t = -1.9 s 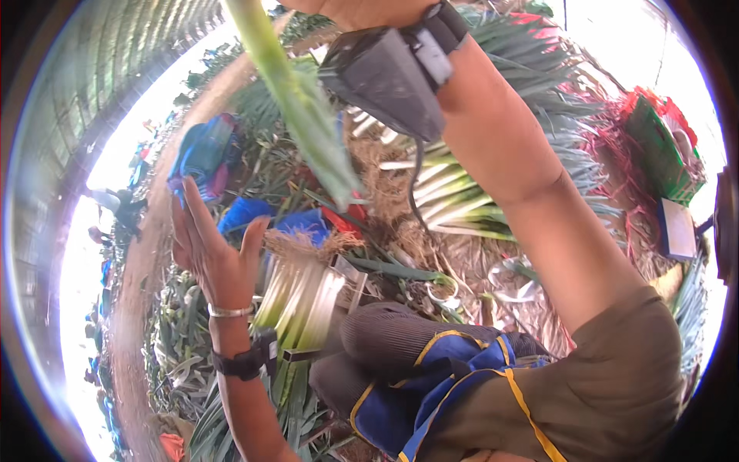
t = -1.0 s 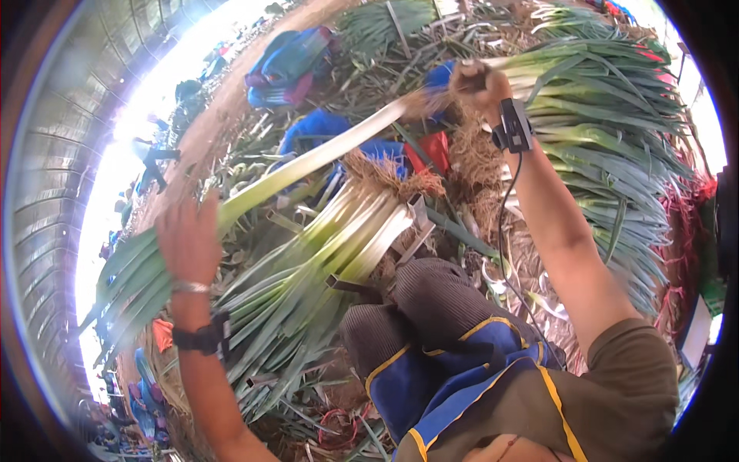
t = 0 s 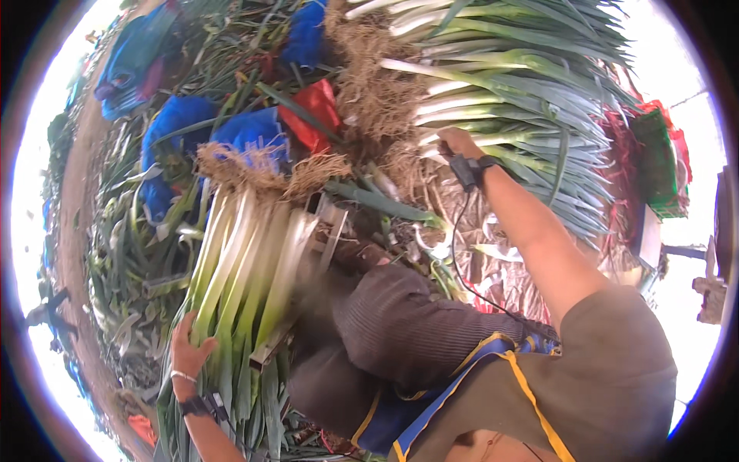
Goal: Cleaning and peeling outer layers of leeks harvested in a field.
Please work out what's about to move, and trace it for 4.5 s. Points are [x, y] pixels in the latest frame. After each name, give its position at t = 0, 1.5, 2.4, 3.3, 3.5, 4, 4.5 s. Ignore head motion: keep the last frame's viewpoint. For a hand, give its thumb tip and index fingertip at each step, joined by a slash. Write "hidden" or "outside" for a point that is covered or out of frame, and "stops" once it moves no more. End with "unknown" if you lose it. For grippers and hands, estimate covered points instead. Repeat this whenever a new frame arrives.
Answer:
leek with roots: [491, 151] [506, 132] hidden [192, 306] [195, 298] [200, 285] [200, 285]
left hand: [211, 341]/[191, 316] [210, 320]/[198, 317] unknown
right hand: [435, 140]/[438, 146] [433, 127]/[429, 108] unknown

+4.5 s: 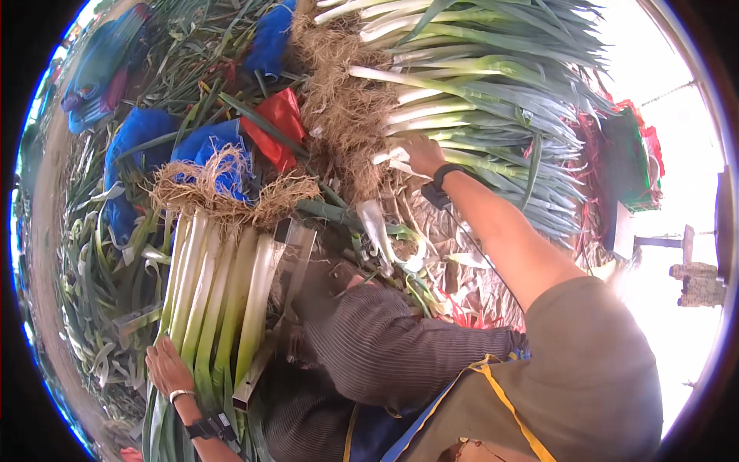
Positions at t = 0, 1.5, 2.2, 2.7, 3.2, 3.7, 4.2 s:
leek with roots: [460, 158] hidden hidden [416, 461] hidden [145, 340] [161, 333]

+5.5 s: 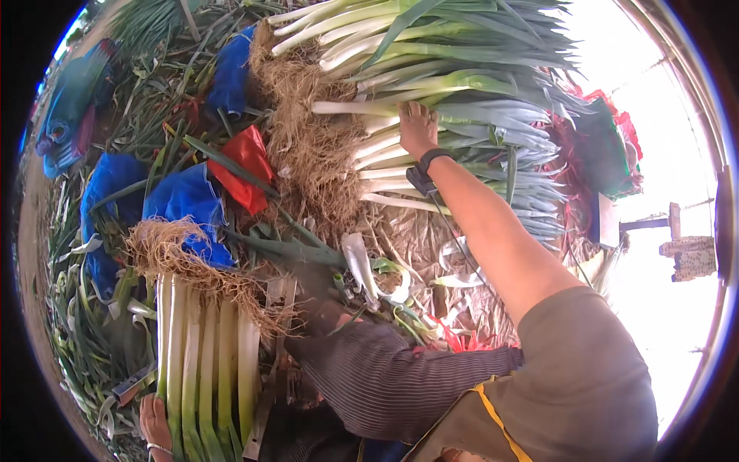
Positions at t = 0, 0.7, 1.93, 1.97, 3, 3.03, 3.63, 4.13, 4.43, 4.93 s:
leek with roots: [413, 112] [396, 189] hidden outside hidden [111, 455] [115, 415] [146, 398] [147, 391] [155, 379]
right hand: [407, 123]/[400, 102] [392, 199]/[389, 181] unknown

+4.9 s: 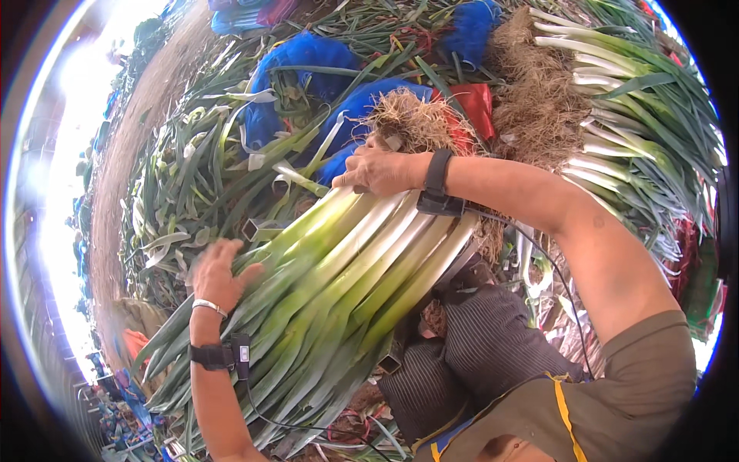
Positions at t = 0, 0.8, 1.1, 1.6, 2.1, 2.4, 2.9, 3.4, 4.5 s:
left hand: [261, 263]/[239, 243] [277, 267]/[271, 256] [245, 262]/[242, 269] [216, 306]/[214, 309] [221, 311]/[218, 300] [263, 259]/[263, 245] [272, 247]/[263, 262] [244, 260]/[245, 256] [272, 251]/[279, 244]

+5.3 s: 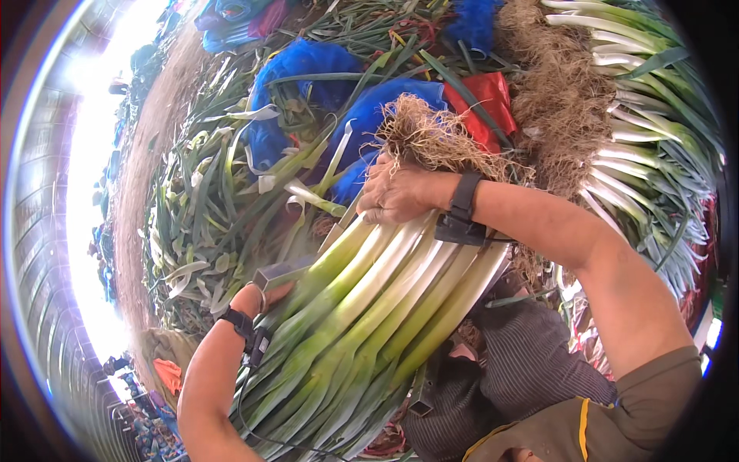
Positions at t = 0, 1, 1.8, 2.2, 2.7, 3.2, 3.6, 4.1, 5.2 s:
leek with roots: [320, 274] [310, 260] hidden hidden hidden hidden hidden hidden hidden
left hand: [297, 274]/[301, 276] [275, 301]/[273, 280] [296, 344]/[293, 316] [297, 389]/[293, 360] [391, 391]/[377, 341] unknown
right hand: [368, 219]/[368, 211] [361, 212]/[352, 210] [611, 167]/[607, 146] [614, 176]/[613, 160] unknown

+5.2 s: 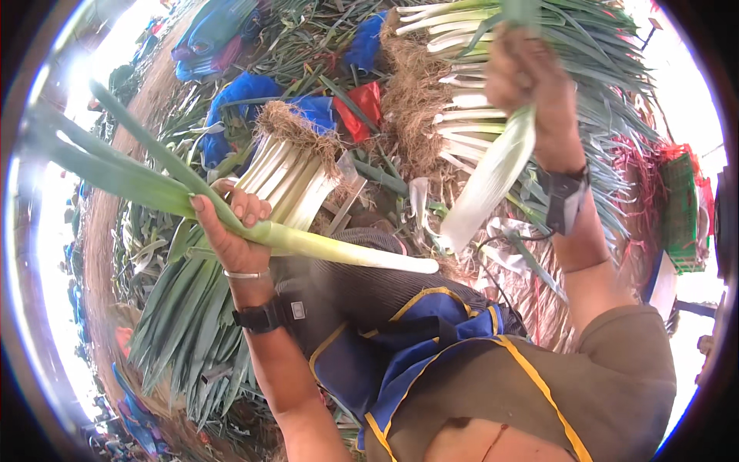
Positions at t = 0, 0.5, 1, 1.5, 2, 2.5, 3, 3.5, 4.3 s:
thick leafy leek: [271, 234] [283, 271] [304, 277] [310, 279] [290, 267] [221, 257] [218, 244] [173, 276] [191, 209]
long outer leek leaf: [508, 148] [360, 215] [360, 215] [360, 215] [360, 215] [360, 215] [360, 215] hidden hidden
thin pale strip of leek skin: hidden hidden [344, 264] [428, 201] [427, 219] hidden hidden hidden hidden
left hand: [192, 201]/[231, 181] [188, 333]/[226, 193] [199, 342]/[236, 227] [168, 291]/[189, 278] [162, 325]/[179, 250] [140, 254]/[167, 241] [160, 246]/[183, 230] [107, 365]/[112, 345] [148, 282]/[159, 288]
right hand: [514, 40]/[485, 47] [363, 272]/[356, 261] [369, 252]/[366, 254] [423, 173]/[411, 171] [416, 237]/[399, 205] [404, 223]/[389, 202] [401, 199]/[386, 174] [274, 210]/[245, 204] [246, 162]/[237, 162]

